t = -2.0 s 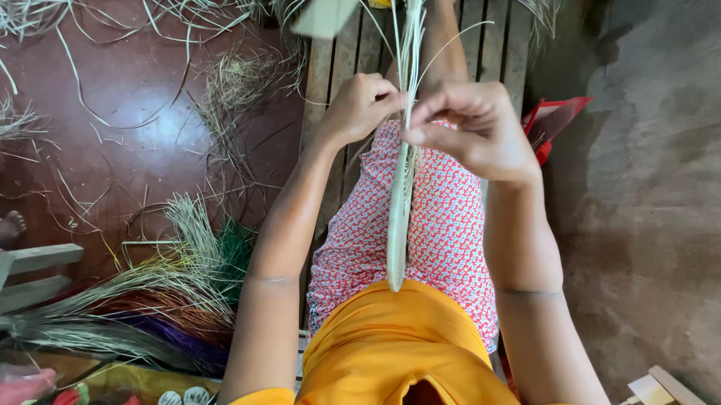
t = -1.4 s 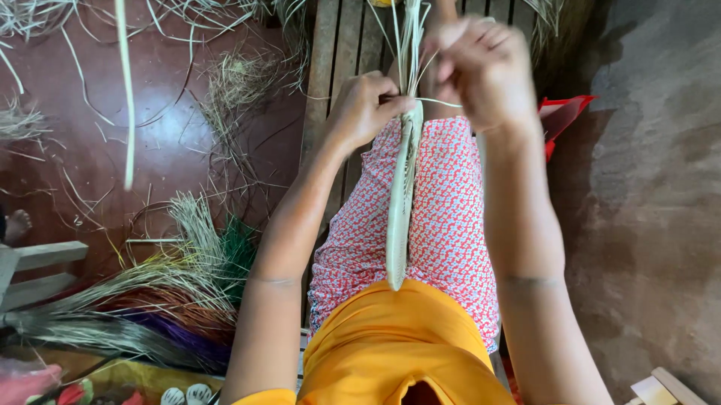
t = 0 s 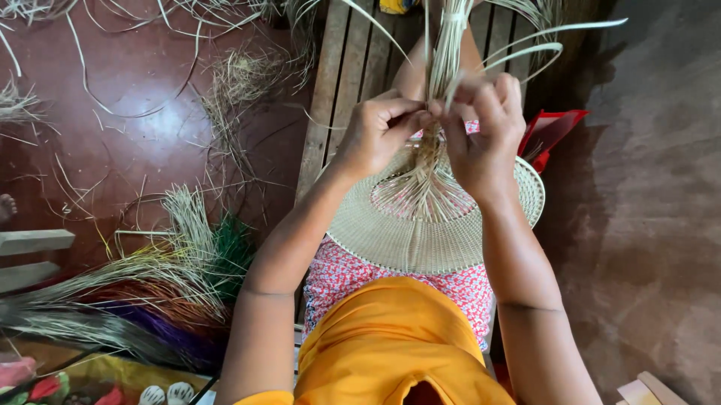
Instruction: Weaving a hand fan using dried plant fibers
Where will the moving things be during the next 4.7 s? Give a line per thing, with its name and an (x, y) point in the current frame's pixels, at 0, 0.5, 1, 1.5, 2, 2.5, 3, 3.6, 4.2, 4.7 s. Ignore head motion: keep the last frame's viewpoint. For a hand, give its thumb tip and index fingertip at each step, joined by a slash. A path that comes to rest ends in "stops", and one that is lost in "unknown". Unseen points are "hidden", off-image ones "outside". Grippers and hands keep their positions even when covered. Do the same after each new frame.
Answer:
woven straw hand fan: (425, 189) (423, 190) (429, 187) (430, 186) (438, 186) (429, 181) (425, 172) (408, 172) stops
left hand: (431, 117)/(431, 115) (432, 113)/(423, 125) (442, 113)/(429, 124) (449, 112)/(423, 123) (459, 118)/(434, 123) (438, 88)/(411, 106) (432, 99)/(421, 95) (423, 93)/(411, 104) (418, 88)/(405, 102) (413, 92)/(396, 100)
right hand: (435, 101)/(452, 106) (442, 147)/(440, 137) (517, 43)/(527, 68) (467, 182)/(461, 184) (556, 87)/(534, 87) (478, 251)/(477, 241) (408, 263)/(430, 266) (417, 118)/(420, 130) (434, 42)/(437, 29) (417, 97)/(430, 125)

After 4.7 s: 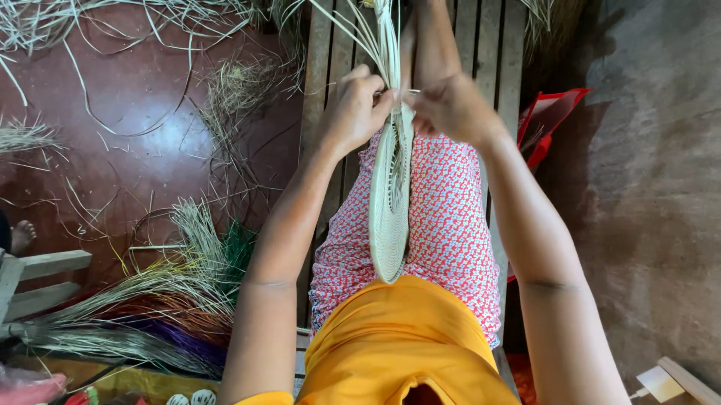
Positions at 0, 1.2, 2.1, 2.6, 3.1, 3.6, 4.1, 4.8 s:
woven straw hand fan: (393, 174) (393, 187) (415, 183) (422, 193) (432, 208) (440, 206) (412, 195) (381, 179)
left hand: (396, 92)/(379, 102) (402, 109)/(390, 118) (427, 106)/(413, 112) (433, 107)/(406, 129) (447, 124)/(417, 126) (450, 122)/(424, 135) (391, 131)/(384, 133) (379, 98)/(382, 99)
right hand: (399, 97)/(416, 125) (384, 163)/(407, 110) (456, 133)/(465, 112) (480, 35)/(485, 49) (435, 215)/(433, 215) (514, 69)/(501, 80) (385, 151)/(379, 100) (366, 96)/(394, 67)

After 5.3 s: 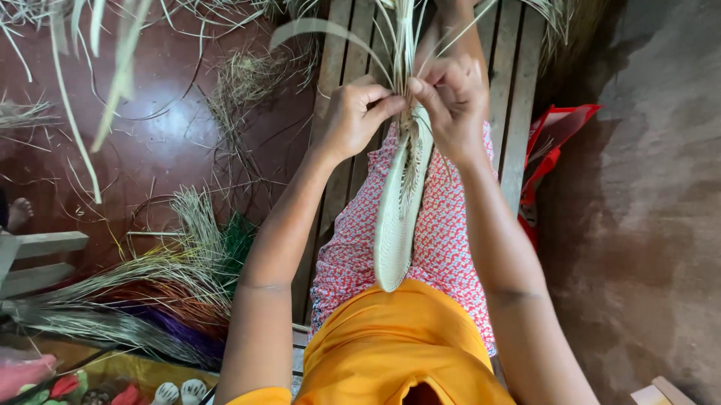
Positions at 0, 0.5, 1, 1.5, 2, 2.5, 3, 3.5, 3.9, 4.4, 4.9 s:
woven straw hand fan: (407, 174) (404, 182) (408, 180) (398, 178) (426, 190) (429, 194) (429, 196) (436, 202) (440, 207) (447, 209) (440, 207)
left hand: (404, 102)/(399, 105) (406, 105)/(390, 110) (405, 105)/(384, 117) (390, 96)/(366, 114) (438, 108)/(426, 113) (438, 108)/(429, 119) (442, 108)/(436, 128) (451, 123)/(435, 130) (462, 136)/(442, 140) (473, 148)/(446, 140) (454, 122)/(431, 135)
right hand: (412, 86)/(418, 71) (412, 120)/(414, 130) (421, 85)/(432, 88) (382, 151)/(396, 125) (416, 155)/(450, 109) (428, 137)/(454, 116) (422, 177)/(423, 189) (485, 144)/(490, 127) (469, 158)/(466, 138) (489, 96)/(501, 96) (499, 121)/(503, 131)

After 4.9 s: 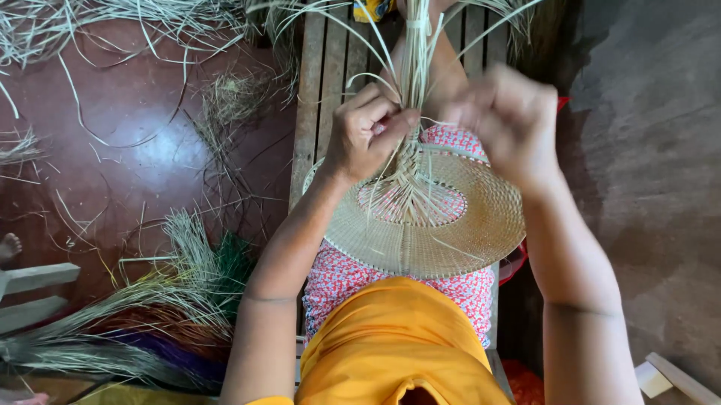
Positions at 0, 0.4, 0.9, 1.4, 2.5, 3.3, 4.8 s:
woven straw hand fan: (410, 194) (410, 198) (416, 206) (412, 210) (379, 181) stops
left hand: (414, 112)/(396, 127) (418, 117)/(396, 130) (422, 112)/(399, 128) (403, 133)/(376, 138) (384, 92)/(372, 103) (381, 95)/(367, 112) (371, 93)/(361, 106)
right hand: (453, 106)/(458, 116) (418, 152)/(432, 145) (701, 64)/(583, 89) (379, 158)/(369, 127) (369, 118)/(390, 82) (397, 133)/(393, 135) (370, 69)/(372, 54)

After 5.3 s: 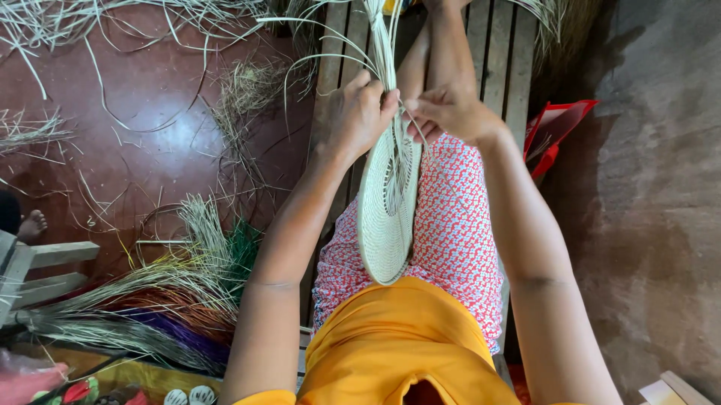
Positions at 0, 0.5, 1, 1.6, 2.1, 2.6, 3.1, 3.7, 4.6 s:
woven straw hand fan: (393, 180) (388, 179) (371, 182) (410, 196) (415, 200) (429, 205) (425, 207) (412, 185) (396, 178)
left hand: (397, 93)/(376, 101) (381, 91)/(367, 103) (344, 107)/(320, 127) (409, 116)/(399, 128) (425, 119)/(400, 132) (448, 135)/(417, 133) (428, 126)/(403, 134) (416, 103)/(417, 102) (402, 97)/(386, 107)
right hand: (407, 106)/(404, 120) (400, 69)/(400, 44) (350, 145)/(392, 116) (433, 98)/(435, 89) (429, 188)/(420, 185) (478, 103)/(469, 89) (410, 155)/(405, 105) (400, 103)/(425, 78) (393, 178)/(393, 169)

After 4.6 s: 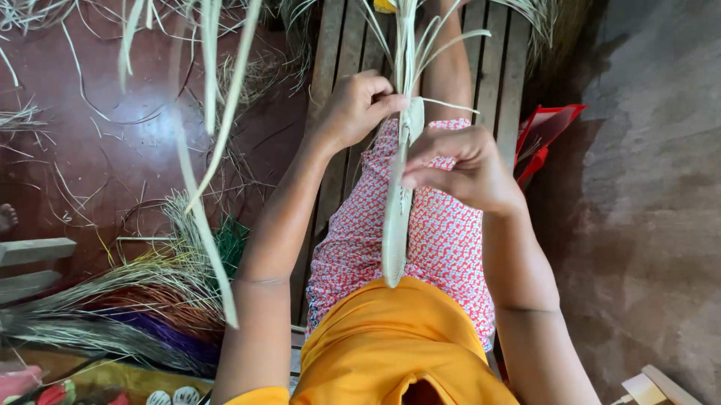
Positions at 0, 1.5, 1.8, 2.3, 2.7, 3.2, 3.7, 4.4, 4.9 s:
woven straw hand fan: (400, 182) (403, 174) (401, 177) (396, 176) (401, 178) (401, 177) (401, 177) (398, 178) (379, 179)
left hand: (408, 100)/(391, 110) (406, 93)/(373, 112) (404, 106)/(377, 108) (393, 96)/(377, 104) (403, 104)/(388, 95) (404, 102)/(386, 95) (403, 101)/(386, 99) (396, 92)/(380, 104) (366, 97)/(349, 108)
right hand: (403, 184)/(403, 175) (421, 114)/(419, 114) (440, 91)/(432, 96) (401, 112)/(403, 118) (417, 69)/(409, 74) (399, 61)/(415, 78) (393, 45)/(395, 49) (404, 76)/(421, 67) (356, 156)/(403, 124)

